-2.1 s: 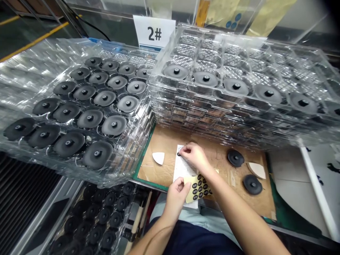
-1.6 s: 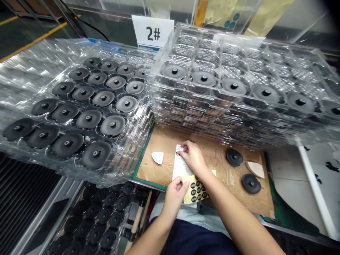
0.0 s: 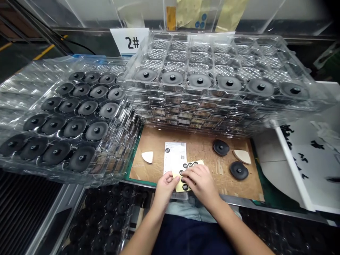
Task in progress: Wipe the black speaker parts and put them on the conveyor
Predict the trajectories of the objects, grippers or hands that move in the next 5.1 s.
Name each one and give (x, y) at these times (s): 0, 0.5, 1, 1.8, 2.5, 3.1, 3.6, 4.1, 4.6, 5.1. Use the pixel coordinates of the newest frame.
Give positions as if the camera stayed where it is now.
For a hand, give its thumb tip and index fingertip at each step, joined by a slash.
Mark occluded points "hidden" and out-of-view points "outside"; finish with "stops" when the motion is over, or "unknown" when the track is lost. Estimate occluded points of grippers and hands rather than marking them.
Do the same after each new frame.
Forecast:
yellow sticker sheet: (189, 176) (187, 172) (189, 173) (188, 181) (194, 180) (196, 180) (194, 181) (195, 180) (191, 170) (191, 170)
round black sticker: (182, 173) (182, 173) (183, 174) (173, 165) (166, 164) stops
left hand: (181, 176)/(179, 176) (180, 176)/(179, 179) (179, 175)/(179, 177) (181, 178)/(181, 181) (183, 178)/(182, 183) (182, 177)/(181, 182) (180, 177)/(181, 180) (184, 180)/(182, 176) (184, 178)/(181, 175) (184, 179)/(179, 174)
right hand: (183, 177)/(182, 175) (183, 176)/(182, 177) (186, 177)/(185, 179) (175, 164)/(174, 166) (167, 161)/(170, 163) (165, 160)/(168, 157) (174, 158)/(175, 163) (194, 168)/(190, 159) (186, 177)/(184, 175) (187, 176)/(185, 178)

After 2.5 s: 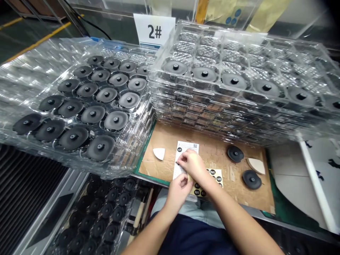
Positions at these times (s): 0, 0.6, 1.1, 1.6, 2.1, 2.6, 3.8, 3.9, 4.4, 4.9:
yellow sticker sheet: (206, 183) (209, 183) (206, 184) (209, 183) (204, 172) (205, 172) (205, 171) (207, 172) (205, 172) (222, 200)
round black sticker: hidden hidden hidden (203, 176) (203, 176) (202, 175) (202, 175) (205, 175) (194, 185) (181, 177)
left hand: (195, 179)/(193, 184) (194, 178)/(193, 183) (192, 178)/(193, 180) (198, 182)/(194, 177) (198, 179)/(193, 175) (198, 181)/(191, 174) (197, 180)/(192, 175) (196, 180)/(192, 174) (196, 182)/(192, 174) (201, 200)/(205, 195)
right hand: (178, 160)/(180, 162) (176, 159)/(180, 156) (188, 157)/(187, 162) (207, 170)/(203, 161) (200, 179)/(197, 176) (201, 178)/(198, 180) (203, 177)/(202, 178) (205, 177)/(204, 178) (194, 183)/(191, 183) (182, 174)/(182, 176)

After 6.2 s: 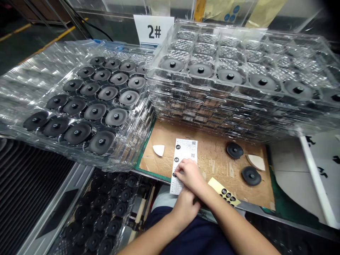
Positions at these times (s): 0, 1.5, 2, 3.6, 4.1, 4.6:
yellow sticker sheet: (222, 193) (223, 193) (215, 195) (278, 206) (320, 192) outside
white printed label sheet: (184, 164) (184, 166) (186, 168) (209, 162) (196, 156) (188, 152)
left hand: (200, 198)/(207, 186) (200, 197)/(207, 190) (204, 197)/(208, 197) unknown
right hand: (177, 172)/(176, 174) (177, 177)/(176, 166) (192, 144)/(195, 138) outside/(318, 205) unknown

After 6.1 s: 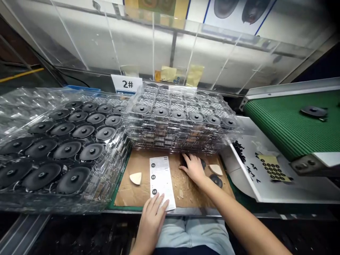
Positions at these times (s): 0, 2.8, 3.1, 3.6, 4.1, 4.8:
black pen: hidden (250, 214) (200, 179) (180, 177) (172, 185) (161, 196)
cream wedge sponge: (136, 178) (136, 178) (136, 178) (136, 178) (136, 178) (139, 158)
left hand: (162, 209)/(169, 201) (160, 208)/(173, 199) (161, 211)/(168, 200) (158, 208)/(163, 199) (154, 204)/(161, 197) (143, 164)/(142, 155)
right hand: (181, 164)/(183, 155) (218, 201)/(216, 211) (190, 173)/(189, 182) (183, 185)/(182, 174) unknown

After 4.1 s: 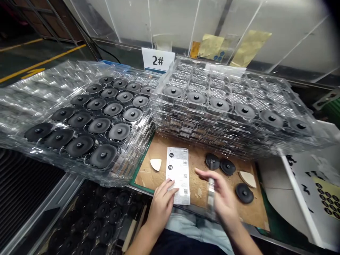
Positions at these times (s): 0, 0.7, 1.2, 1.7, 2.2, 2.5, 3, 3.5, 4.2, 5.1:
black pen: (193, 182) (179, 188) (205, 173) (198, 153) (197, 155) (197, 154) (196, 160) (190, 166) (194, 153) (192, 153)
cream wedge sponge: (156, 164) (159, 144) stops
left hand: (171, 194)/(179, 190) (164, 151)/(163, 142) (178, 165)/(180, 155) (180, 166)/(181, 155) unknown

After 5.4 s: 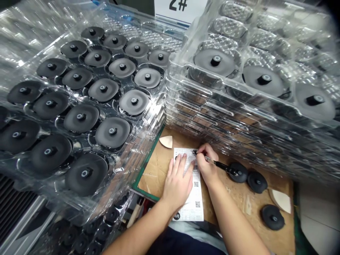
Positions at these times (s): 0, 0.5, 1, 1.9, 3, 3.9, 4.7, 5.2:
white printed label sheet: (188, 184) (188, 183) (188, 183) (188, 183) (188, 183) (188, 183) (187, 184) (187, 177)
black pen: (217, 163) (224, 184) (218, 183) (219, 184) (221, 206) (220, 204) (220, 205) (228, 217)
left hand: (191, 178)/(194, 163) (191, 188)/(194, 173) (191, 189)/(194, 173) (192, 189)/(194, 173) (192, 205)/(194, 188) (192, 205)/(194, 188) (188, 215)/(194, 202) (187, 211)/(192, 202)
right hand: (199, 153)/(199, 155) (203, 170)/(203, 173) (198, 170)/(199, 173) (200, 171)/(200, 173) (201, 189)/(202, 195) (201, 189)/(202, 194) (199, 186)/(201, 193) (206, 202)/(207, 207)

